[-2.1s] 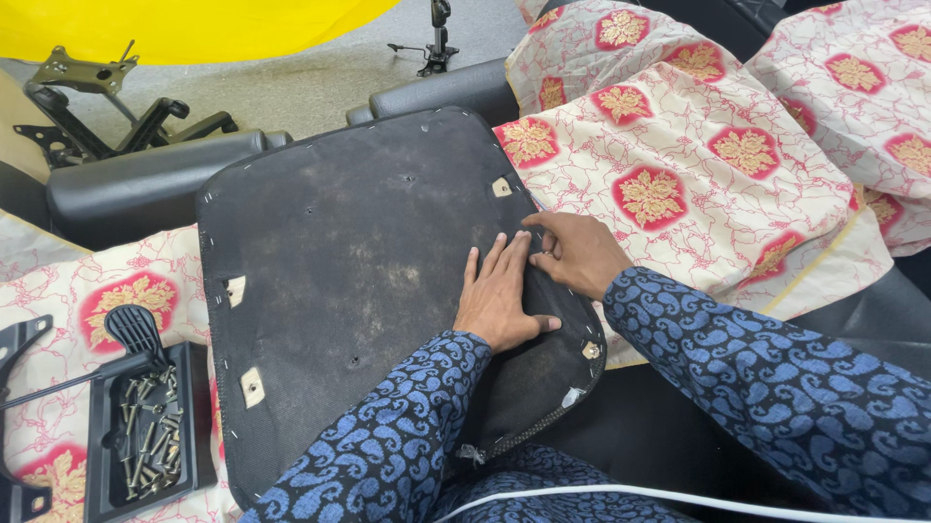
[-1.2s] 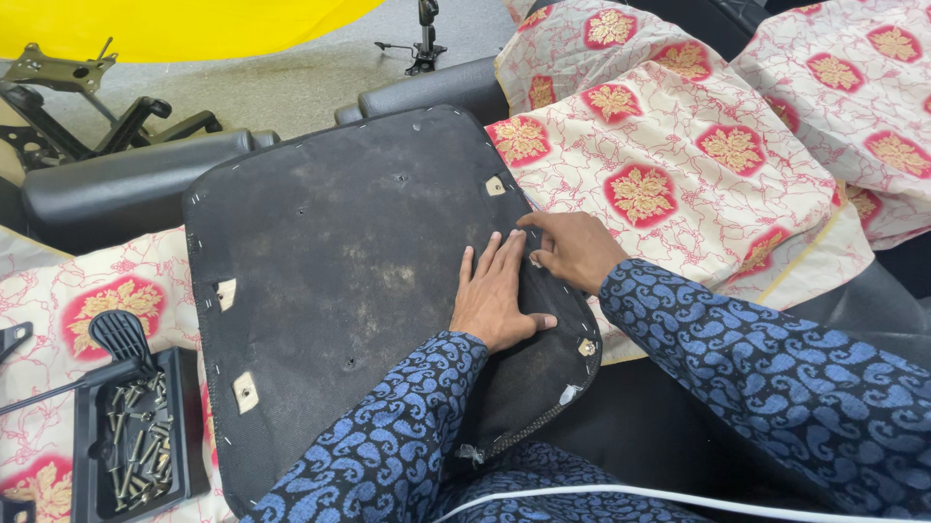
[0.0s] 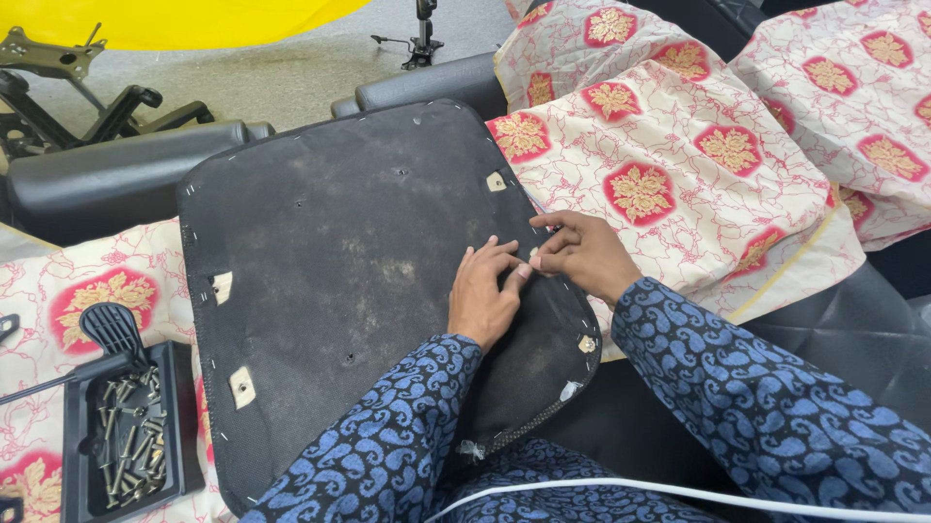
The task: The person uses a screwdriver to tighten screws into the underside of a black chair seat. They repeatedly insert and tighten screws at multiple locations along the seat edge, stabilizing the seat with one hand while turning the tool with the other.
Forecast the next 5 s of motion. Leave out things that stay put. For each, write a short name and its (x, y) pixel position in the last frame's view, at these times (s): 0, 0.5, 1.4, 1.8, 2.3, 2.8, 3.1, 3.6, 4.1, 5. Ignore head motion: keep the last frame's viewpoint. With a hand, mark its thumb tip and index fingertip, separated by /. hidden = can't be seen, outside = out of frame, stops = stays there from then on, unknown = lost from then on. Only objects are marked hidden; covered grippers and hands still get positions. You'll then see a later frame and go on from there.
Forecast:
black-handled screwdriver: hidden (568, 257) (568, 257) (566, 241) (589, 231) (684, 262) (688, 291) (662, 302) (643, 313) (644, 302)
metal screw: (534, 257) (399, 256) hidden hidden hidden hidden hidden hidden hidden hidden
left hand: (526, 268)/(524, 263) (383, 259)/(400, 259) (134, 348)/(155, 342) (384, 273)/(380, 266) (564, 355)/(559, 289) (572, 368)/(568, 296) (593, 359)/(591, 324) (592, 355)/(586, 340) (592, 352)/(584, 341) (589, 348)/(585, 336)
right hand: (537, 262)/(533, 225) (458, 278)/(452, 260) (418, 293)/(414, 281) (572, 236)/(583, 212) (596, 255)/(611, 237) (729, 211)/(758, 186) (721, 246)/(758, 214) (687, 269)/(725, 236) (649, 301)/(673, 264) (679, 266)/(681, 244)

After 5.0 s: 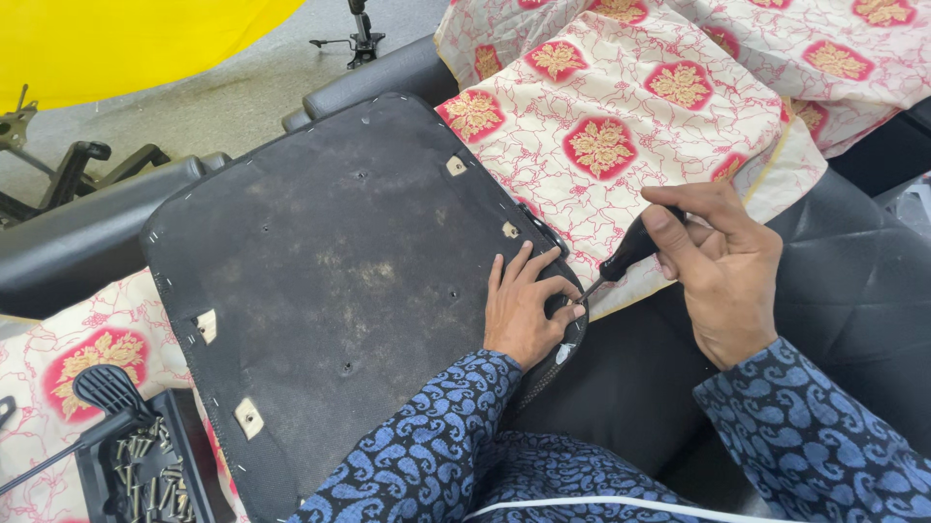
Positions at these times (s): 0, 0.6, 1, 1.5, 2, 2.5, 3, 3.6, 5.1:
right hand: (649, 217)/(648, 195) (666, 212)/(658, 188) (658, 220)/(657, 194) (675, 216)/(657, 190) (684, 221)/(662, 196) (683, 219)/(668, 198) (664, 212)/(659, 191) (664, 207)/(657, 184) (678, 203)/(655, 190)

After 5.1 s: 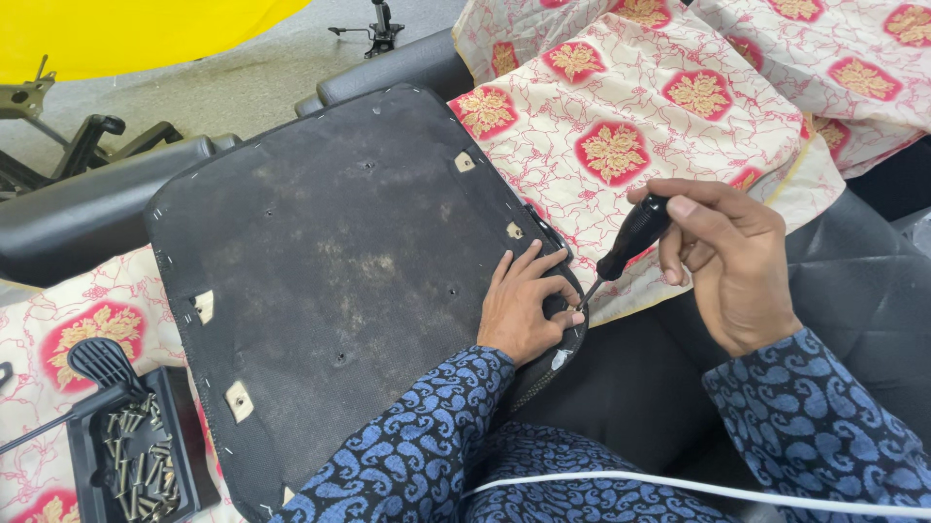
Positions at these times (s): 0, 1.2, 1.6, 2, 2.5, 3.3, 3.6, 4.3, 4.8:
right hand: (680, 206)/(657, 191) (668, 199)/(654, 178) (658, 209)/(653, 184) (651, 213)/(648, 183) (661, 208)/(651, 186) (656, 213)/(653, 190) (675, 207)/(650, 183) (644, 207)/(643, 179) (651, 200)/(652, 174)

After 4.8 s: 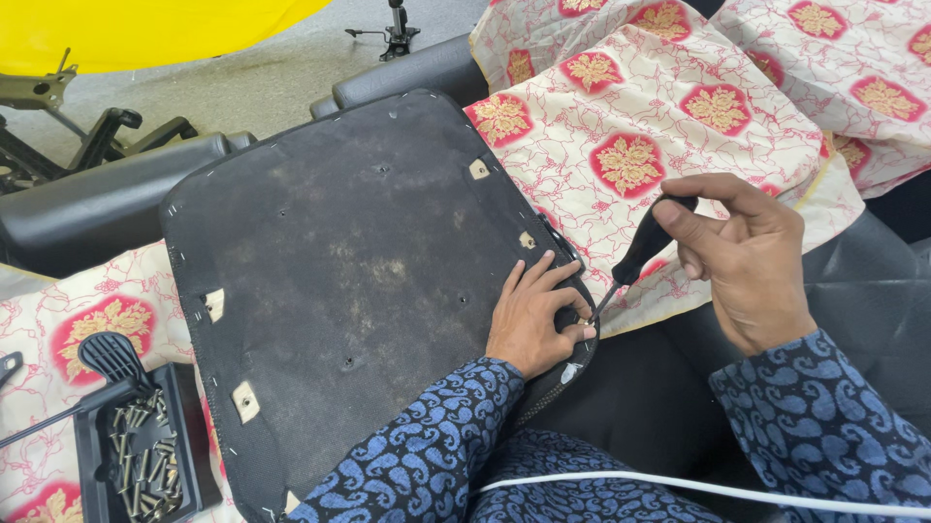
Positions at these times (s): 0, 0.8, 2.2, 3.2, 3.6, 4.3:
right hand: (666, 218)/(668, 192) (710, 201)/(694, 191) (703, 207)/(690, 201) (691, 204)/(678, 190) (680, 212)/(682, 195) (707, 217)/(681, 200)

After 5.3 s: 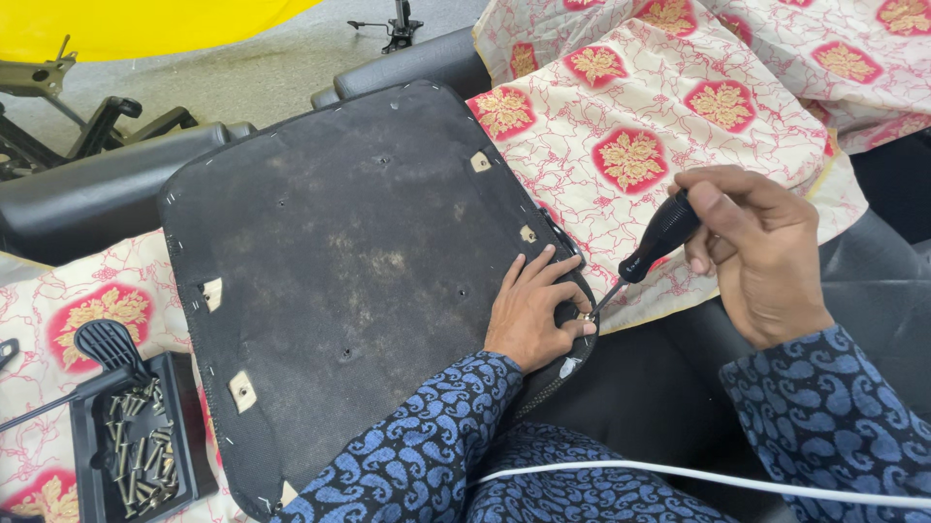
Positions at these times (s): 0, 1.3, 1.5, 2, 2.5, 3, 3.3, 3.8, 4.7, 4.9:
black-handled screwdriver: (643, 257) (643, 254) (643, 252) (642, 250) (667, 236) (602, 197) (574, 213) (559, 219) stops
left hand: (589, 333)/(583, 316) (591, 333)/(584, 314) (590, 332)/(585, 314) (590, 331)/(585, 313) (589, 330)/(583, 312) (585, 332)/(573, 315) (585, 334)/(572, 317) (587, 335)/(577, 300) (594, 346)/(585, 278) (594, 346)/(587, 277)
right hand: (703, 190)/(687, 179) (720, 197)/(691, 185) (685, 195)/(678, 174) (685, 202)/(685, 176) (722, 174)/(735, 147) (638, 207)/(642, 197) (604, 237)/(611, 218) (581, 316)/(588, 312) (588, 320)/(585, 306) (592, 332)/(575, 309)

